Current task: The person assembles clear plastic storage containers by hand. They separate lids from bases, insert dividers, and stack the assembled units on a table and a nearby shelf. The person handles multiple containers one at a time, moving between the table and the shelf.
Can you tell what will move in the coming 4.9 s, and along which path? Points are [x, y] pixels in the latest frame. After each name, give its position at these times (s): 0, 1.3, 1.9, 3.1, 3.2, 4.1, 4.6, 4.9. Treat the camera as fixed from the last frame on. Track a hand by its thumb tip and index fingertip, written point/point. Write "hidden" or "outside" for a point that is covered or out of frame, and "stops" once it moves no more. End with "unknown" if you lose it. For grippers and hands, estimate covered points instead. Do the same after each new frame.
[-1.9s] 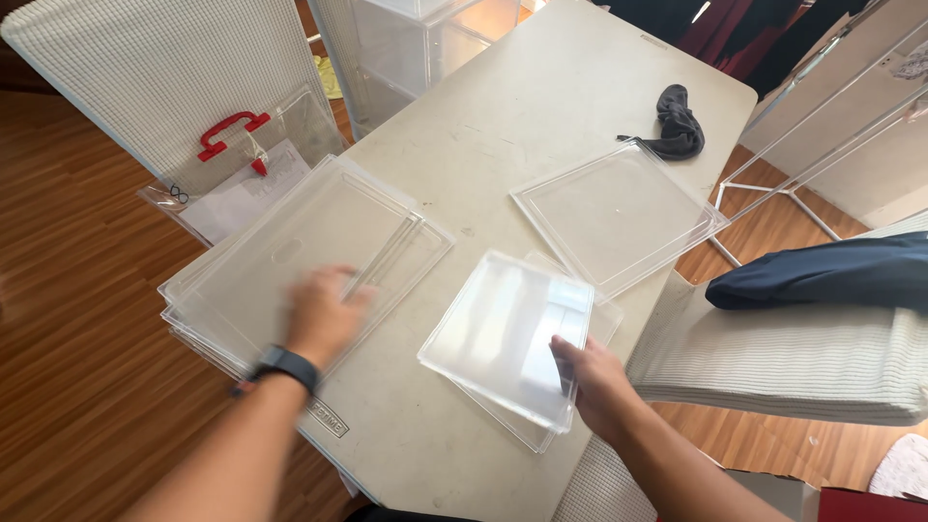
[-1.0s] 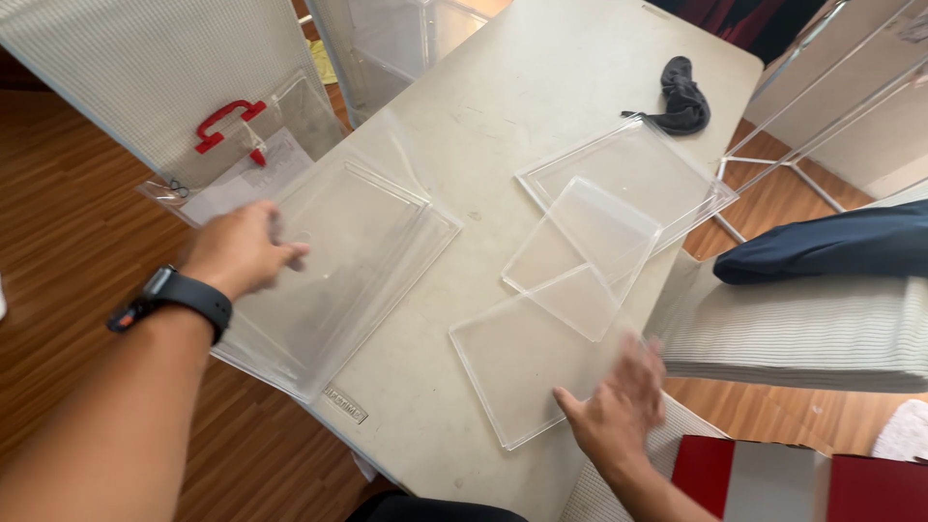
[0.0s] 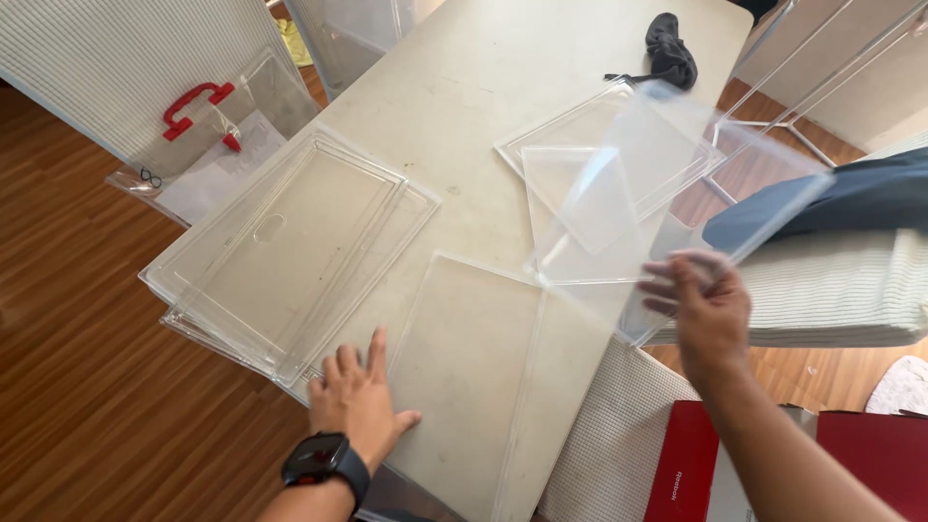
frosted square side panel: [583, 215] [583, 215] [583, 215] [583, 215] [583, 215] [602, 191] stops
frosted square side panel: [682, 210] [540, 194] [554, 181] [538, 205] [538, 206] [514, 182] stops
long frosted rectangular panel: [457, 389] [462, 391] [469, 382] [466, 371] [466, 372] [471, 353] stops
left hand: [413, 418]/[377, 335] [449, 304]/[466, 266] [483, 325]/[489, 270] [481, 324]/[479, 260] [481, 328]/[477, 263] [470, 291]/[473, 239] [461, 385]/[474, 353] [459, 399]/[472, 364]
right hand: [674, 266]/[670, 255] [551, 244]/[540, 238] [551, 258]/[542, 256] [543, 271]/[534, 265] [543, 271]/[535, 266] [643, 252]/[678, 256] [636, 247]/[651, 259] [622, 249]/[631, 259]

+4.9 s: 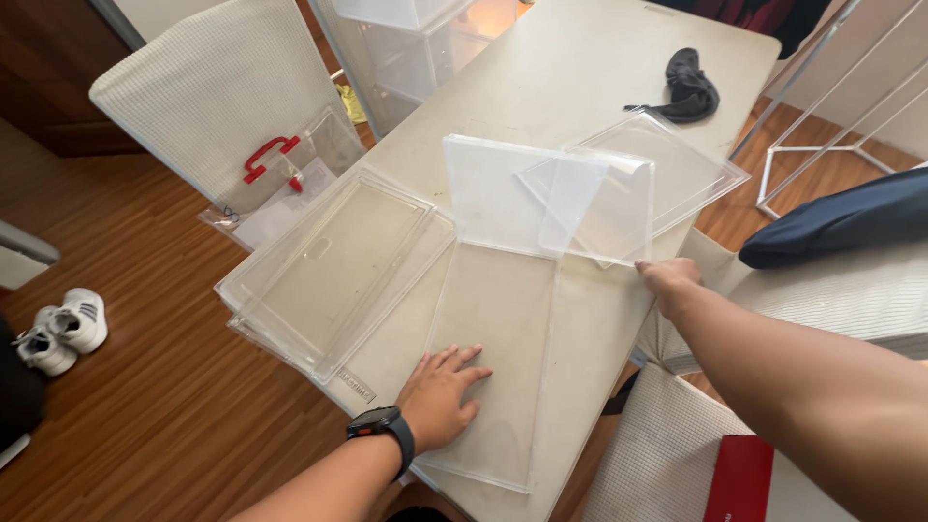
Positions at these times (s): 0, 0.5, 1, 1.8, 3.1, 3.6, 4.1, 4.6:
frosted square side panel: [597, 207] [869, 140] [466, 342] [451, 440] [470, 436] [486, 412] [486, 415] [395, 508]
long frosted rectangular panel: [489, 358] [469, 358] stops
clear door panel with oval handle: [334, 273] [334, 273] [334, 273] [334, 273] [334, 273] [334, 273] [326, 282] [365, 145]
left hand: [473, 406]/[487, 373] [601, 366]/[596, 306] [462, 388]/[489, 361] [403, 452]/[403, 440] [399, 457]/[403, 447] [284, 329]/[260, 299] [241, 324]/[241, 319] [240, 217]/[251, 192]
right hand: [638, 263]/[650, 273] [875, 288]/[880, 292] [583, 399]/[591, 357] [510, 502]/[512, 496] [499, 489]/[504, 475] [502, 494]/[515, 451] [597, 424]/[615, 390] [476, 115]/[480, 110]

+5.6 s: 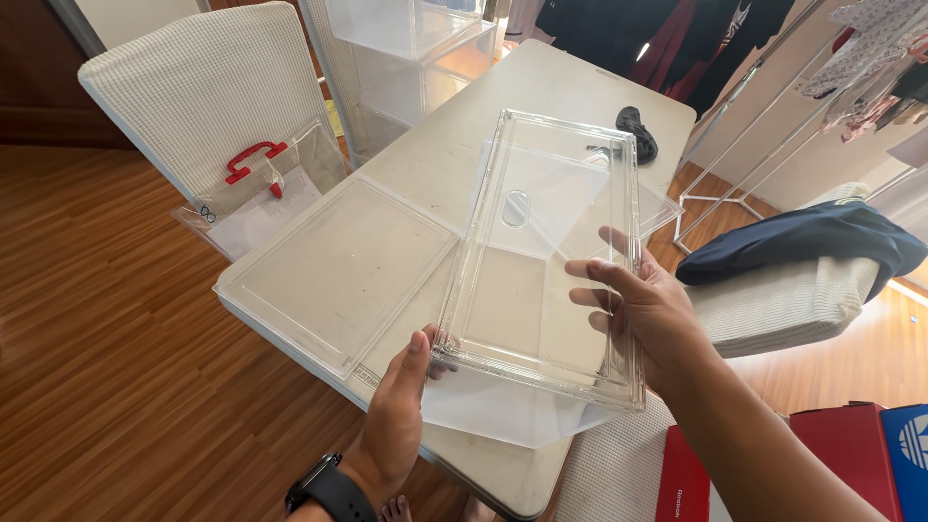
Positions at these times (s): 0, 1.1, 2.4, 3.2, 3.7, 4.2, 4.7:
clear door panel with oval handle: [548, 254] [540, 252] [552, 263] [551, 262] [548, 258] [522, 310] [539, 307]
left hand: [417, 335]/[440, 336] [484, 361]/[473, 373] [498, 362]/[492, 367] [497, 367]/[485, 357] [460, 330]/[485, 333] [473, 308]/[493, 288] [469, 173]/[480, 131]
right hand: [596, 266]/[604, 235] [581, 267]/[594, 238] [596, 274]/[609, 248] [653, 381]/[624, 338] [644, 386]/[618, 339] [618, 197]/[600, 196] [612, 195]/[611, 179]

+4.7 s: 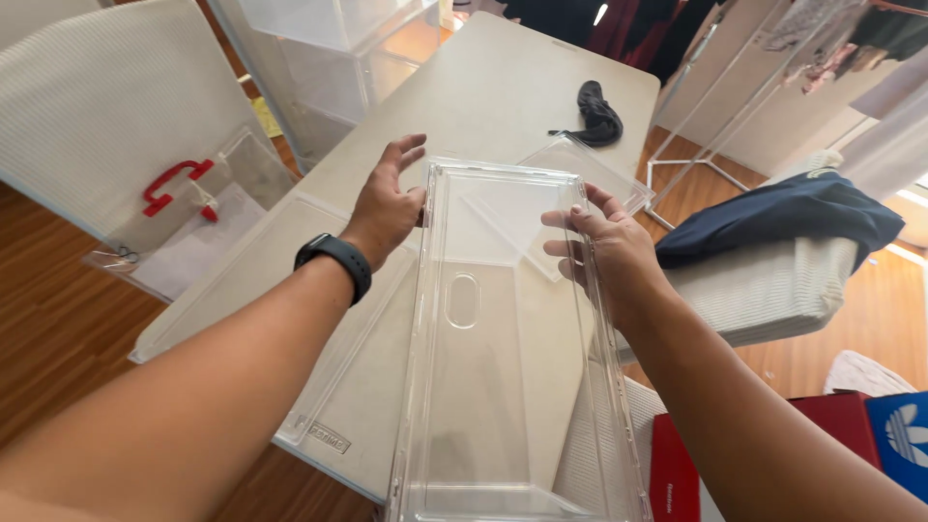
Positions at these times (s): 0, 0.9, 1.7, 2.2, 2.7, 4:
clear door panel with oval handle: [510, 331] [499, 320] [498, 314] [497, 320] [497, 315] [500, 310]
left hand: [415, 193]/[423, 142] [409, 162]/[438, 159] [429, 141]/[443, 152] [417, 148]/[437, 161] [442, 150]/[439, 156] [448, 136]/[443, 150]
right hand: [578, 208]/[576, 186] [558, 204]/[568, 177] [556, 163]/[532, 183] [561, 171]/[532, 188] [548, 160]/[526, 183] [554, 148]/[535, 168]

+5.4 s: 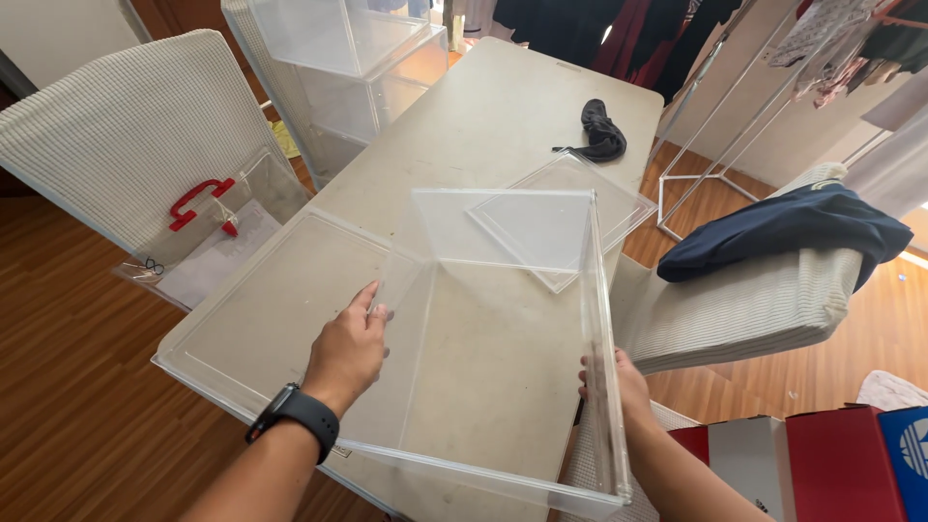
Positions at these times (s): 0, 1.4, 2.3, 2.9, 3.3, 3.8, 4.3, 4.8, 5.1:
frosted square side panel: [457, 490] [448, 472] [470, 507] [461, 509] [453, 516] [452, 513] [458, 506] [461, 513] [465, 514]
frosted square side panel: [505, 229] [520, 242] [524, 245] [494, 250] [492, 256] [496, 257] [503, 254] stops
clear door panel with oval handle: [597, 348] [593, 378] [611, 376] [588, 370] stops
large clear plastic lid panel: [561, 218] [703, 180] [570, 372] [506, 330] [526, 335] [507, 334] [497, 337] stops
left hand: [381, 310]/[378, 285] [415, 264]/[403, 240] [405, 331]/[393, 284] [392, 341]/[381, 298] [371, 321]/[383, 304] [389, 342]/[383, 304] [391, 353]/[378, 302] stops
right hand: [593, 349]/[588, 351] [705, 253]/[707, 242] [658, 304]/[635, 295] [589, 301]/[602, 288] [637, 301]/[619, 319] [611, 303]/[596, 319] [595, 319]/[599, 310] [592, 352]/[625, 328] [608, 408]/[624, 373]

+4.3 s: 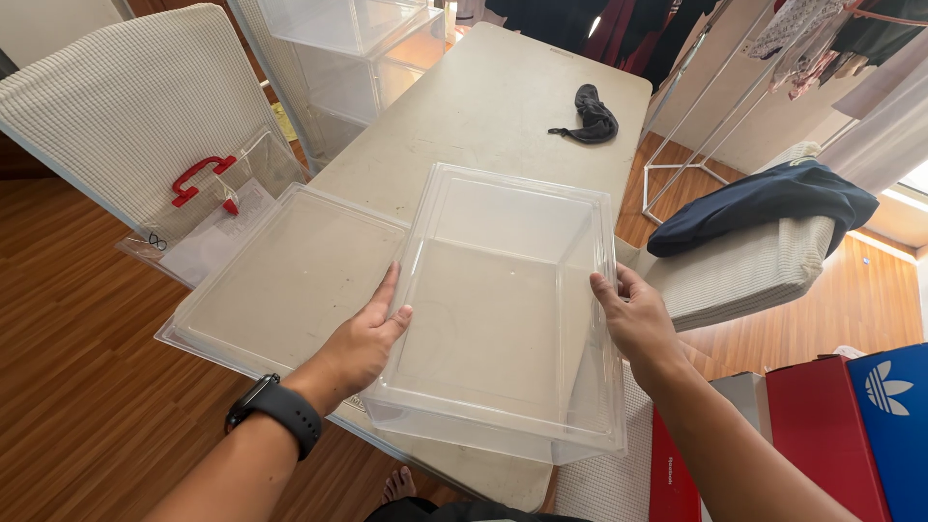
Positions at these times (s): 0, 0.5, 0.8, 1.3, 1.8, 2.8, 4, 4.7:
frosted square side panel: [478, 432] [481, 438] [485, 438] [484, 434] [482, 435] [480, 447] hidden [491, 451]
clear door panel with oval handle: [587, 331] [588, 333] [587, 330] [587, 329] [587, 335] [588, 350] [592, 341] [592, 341]
large clear plastic lid panel: [505, 294] [507, 297] [505, 296] [506, 294] [504, 299] [496, 317] [505, 317] [505, 317]
left hand: [410, 306]/[393, 263] [407, 308]/[390, 266] [408, 303]/[392, 266] [407, 309]/[390, 270] [402, 311]/[394, 291] [425, 212]/[419, 206] [433, 271]/[413, 232] [457, 350]/[440, 296]
right hand: [594, 273]/[596, 269] [592, 303]/[620, 285] [607, 349]/[620, 323] [616, 353]/[616, 329] [616, 353]/[614, 327] [604, 232]/[608, 217] [574, 290]/[602, 249] [562, 382]/[589, 319]

